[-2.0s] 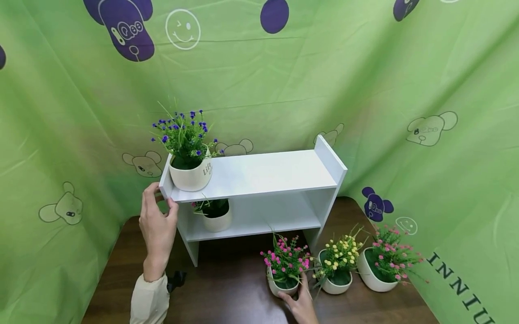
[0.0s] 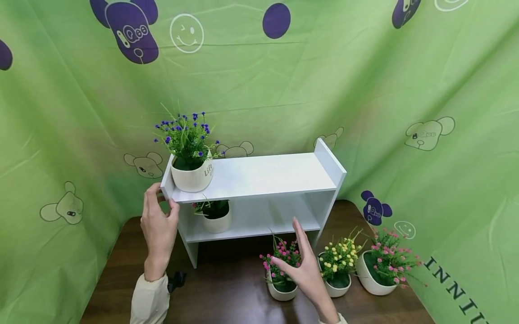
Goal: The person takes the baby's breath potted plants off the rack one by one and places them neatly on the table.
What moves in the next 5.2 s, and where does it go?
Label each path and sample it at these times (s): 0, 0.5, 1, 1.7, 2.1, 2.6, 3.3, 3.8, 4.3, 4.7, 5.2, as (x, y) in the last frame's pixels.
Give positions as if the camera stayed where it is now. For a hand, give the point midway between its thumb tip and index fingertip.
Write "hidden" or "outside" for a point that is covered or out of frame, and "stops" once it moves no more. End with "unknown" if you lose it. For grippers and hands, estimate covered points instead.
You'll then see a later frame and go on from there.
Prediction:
purple baby's breath in white pot: (191, 158) (191, 158) (191, 158) (191, 158) (191, 158) (191, 158) (189, 159) (190, 158) (194, 162) (206, 165) (220, 177)
right hand: (297, 236) (277, 211) (275, 208) (246, 188) (232, 178) (218, 170) (209, 168) (214, 164) (215, 169) (224, 176) (238, 189)

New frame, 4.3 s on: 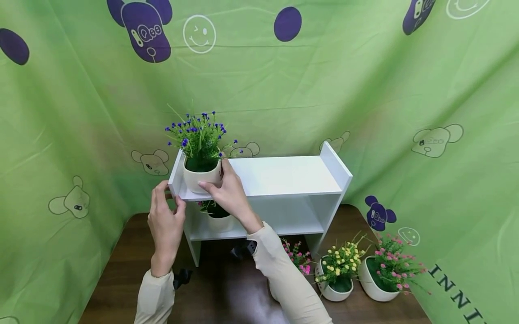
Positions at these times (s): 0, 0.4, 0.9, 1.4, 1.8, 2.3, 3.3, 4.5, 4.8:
purple baby's breath in white pot: (201, 160) (214, 163) (227, 176) (239, 195) (248, 212) (246, 232) (238, 260) (238, 276) (240, 277)
right hand: (222, 168) (231, 175) (244, 189) (256, 207) (262, 224) (262, 246) (255, 268) (259, 281) (261, 282)

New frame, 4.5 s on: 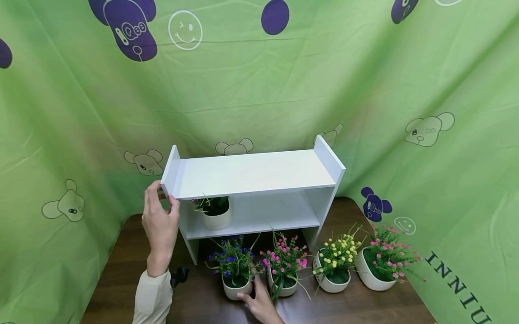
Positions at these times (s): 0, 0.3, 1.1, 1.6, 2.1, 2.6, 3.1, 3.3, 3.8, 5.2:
right hand: (258, 277) (259, 278) (259, 279) (259, 279) (264, 262) (280, 239) (305, 215) (321, 201) (349, 178) (354, 171)

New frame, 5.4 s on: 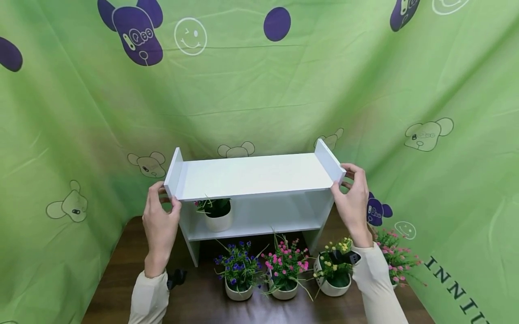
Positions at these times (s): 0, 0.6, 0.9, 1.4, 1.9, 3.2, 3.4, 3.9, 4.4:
pink baby's breath in white pot: (217, 212) (217, 212) (217, 212) (217, 212) (217, 212) (218, 211) (217, 211) (216, 216) (213, 223)
left hand: (184, 191) (182, 200) (189, 213) (209, 216) (220, 213) (234, 209) (234, 211) (232, 217) (228, 224)

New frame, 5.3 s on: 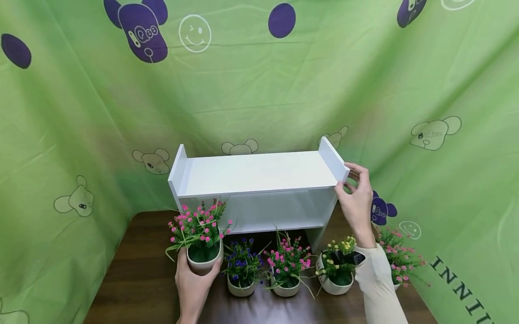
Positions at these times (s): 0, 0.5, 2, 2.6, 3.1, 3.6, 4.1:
pink baby's breath in white pot: (202, 243) (194, 263) (196, 277) stops
left hand: (219, 250) (211, 271) (212, 286) stops

